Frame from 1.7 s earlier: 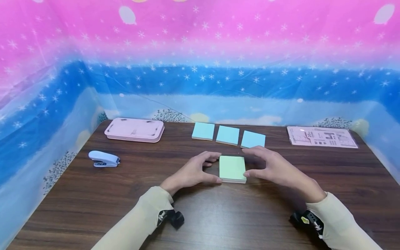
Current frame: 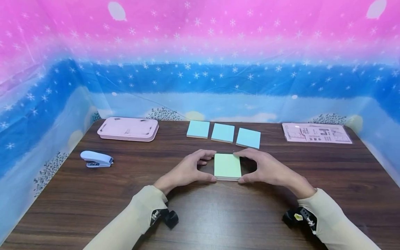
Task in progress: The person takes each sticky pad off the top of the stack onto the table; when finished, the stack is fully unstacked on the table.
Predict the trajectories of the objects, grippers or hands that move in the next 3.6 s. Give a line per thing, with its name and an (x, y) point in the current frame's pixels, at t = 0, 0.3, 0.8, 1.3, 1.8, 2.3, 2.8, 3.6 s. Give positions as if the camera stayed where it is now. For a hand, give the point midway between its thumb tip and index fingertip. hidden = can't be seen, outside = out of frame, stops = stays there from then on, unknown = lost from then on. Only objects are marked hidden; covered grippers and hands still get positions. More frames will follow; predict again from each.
green sticky note pad: (227, 166) (228, 166) (228, 165) (235, 157) (238, 152) (253, 143) (268, 145) (275, 152)
right hand: (230, 164) (230, 164) (231, 163) (238, 156) (242, 151) (255, 142) (270, 144) (276, 151)

